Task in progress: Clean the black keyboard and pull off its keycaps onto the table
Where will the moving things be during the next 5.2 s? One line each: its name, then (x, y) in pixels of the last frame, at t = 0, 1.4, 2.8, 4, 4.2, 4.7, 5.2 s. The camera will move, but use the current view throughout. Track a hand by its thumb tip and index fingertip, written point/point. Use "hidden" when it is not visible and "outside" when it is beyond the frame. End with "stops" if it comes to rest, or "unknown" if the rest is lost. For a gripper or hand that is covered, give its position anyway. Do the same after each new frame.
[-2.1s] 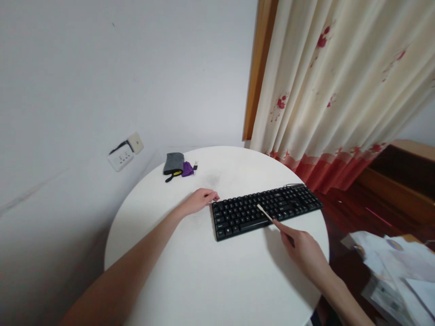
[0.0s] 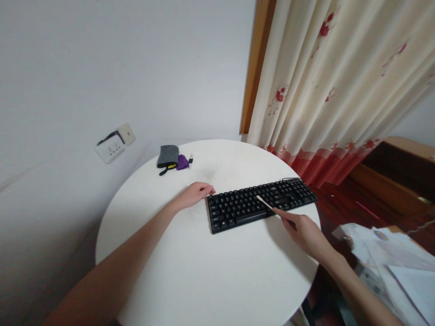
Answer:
pale toothbrush: (272, 209) (265, 193) (287, 222) (273, 200) (279, 204) (292, 218) (301, 221)
right hand: (284, 219)/(275, 210) (273, 199)/(266, 193) (303, 238)/(292, 227) (283, 209)/(274, 201) (291, 213)/(282, 206) (306, 232)/(294, 221) (317, 235)/(306, 224)

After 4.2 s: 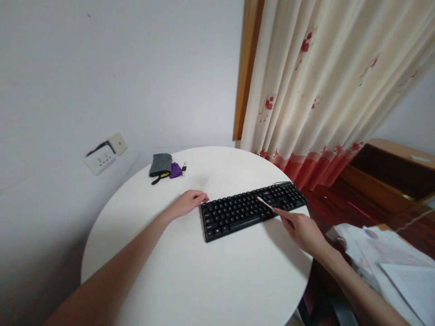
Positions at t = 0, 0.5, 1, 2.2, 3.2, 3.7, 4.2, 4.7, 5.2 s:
pale toothbrush: (272, 208) (284, 222) (293, 224) (275, 206) (293, 227) (279, 197) (274, 199) (280, 211) (289, 225)
right hand: (283, 217)/(274, 210) (298, 235)/(287, 224) (308, 237)/(298, 228) (285, 215)/(277, 208) (308, 243)/(297, 231) (286, 205)/(281, 200) (280, 206)/(274, 200) (288, 222)/(282, 213) (302, 238)/(292, 228)

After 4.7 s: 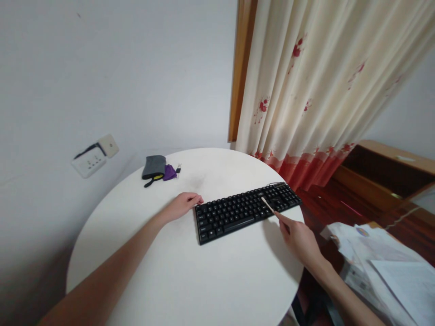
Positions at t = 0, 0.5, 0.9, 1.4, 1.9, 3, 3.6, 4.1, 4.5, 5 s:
pale toothbrush: (274, 212) (283, 225) (277, 199) (275, 202) (292, 226) (278, 197) (293, 219) (300, 205) (276, 190) (285, 202)
right hand: (282, 222)/(276, 214) (295, 238)/(286, 228) (283, 206)/(278, 200) (283, 211)/(276, 204) (303, 238)/(294, 228) (284, 204)/(278, 198) (304, 232)/(296, 222) (309, 218)/(304, 208) (282, 195)/(277, 190) (294, 212)/(288, 205)

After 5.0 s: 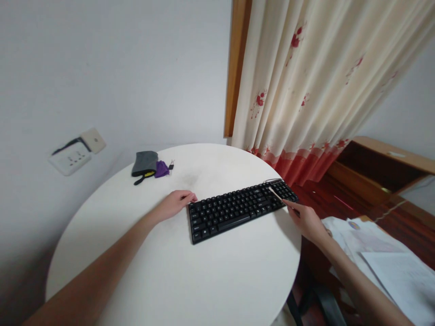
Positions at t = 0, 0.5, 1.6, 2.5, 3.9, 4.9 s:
pale toothbrush: (281, 199) (294, 217) (283, 195) (299, 196) (313, 205) (304, 207)
right hand: (289, 208)/(283, 202) (305, 230)/(297, 219) (290, 203)/(284, 197) (309, 206)/(302, 198) (323, 214)/(314, 207) (313, 218)/(305, 209)

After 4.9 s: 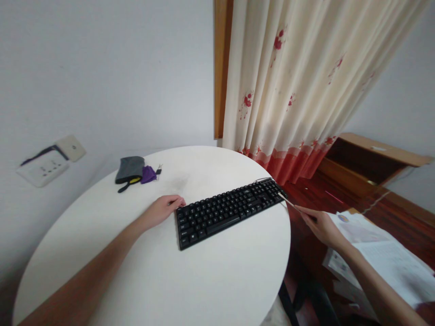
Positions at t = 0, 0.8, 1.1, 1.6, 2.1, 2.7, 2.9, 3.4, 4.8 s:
pale toothbrush: (293, 205) (280, 185) (285, 193) (301, 210) (303, 184) (250, 152) (243, 154) (241, 157) (240, 160)
black keyboard: (233, 212) (233, 212) (233, 212) (233, 212) (233, 212) (233, 212) (233, 212) (233, 212) (222, 208)
left hand: (184, 200)/(184, 209) (184, 201)/(184, 209) (184, 200)/(183, 209) (184, 200)/(183, 209) (184, 200)/(183, 209) (182, 201)/(182, 210) (182, 200)/(181, 211) (182, 200)/(182, 211) (170, 250)/(189, 201)
right hand: (301, 215)/(294, 207) (285, 191)/(280, 186) (293, 202)/(288, 196) (312, 221)/(304, 213) (312, 195)/(308, 191) (253, 153)/(253, 155) (245, 157)/(248, 154) (242, 159)/(245, 160) (255, 184)/(256, 189)

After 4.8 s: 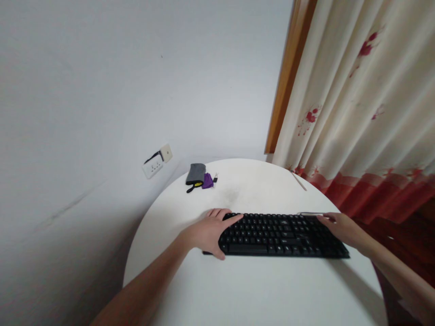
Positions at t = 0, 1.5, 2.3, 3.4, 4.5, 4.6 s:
purple cloth: (207, 181) (209, 180) (254, 224) (257, 237) (250, 227) (253, 221)
left hand: (223, 262)/(243, 216) (207, 187)/(208, 188) (250, 213)/(249, 216) (245, 235)/(250, 220) (240, 228)/(243, 225) (229, 221)/(232, 218)
right hand: (317, 215)/(317, 221) (262, 214)/(259, 216) (258, 219)/(251, 219) (253, 228)/(249, 223) (251, 230)/(245, 228) (255, 224)/(249, 224)

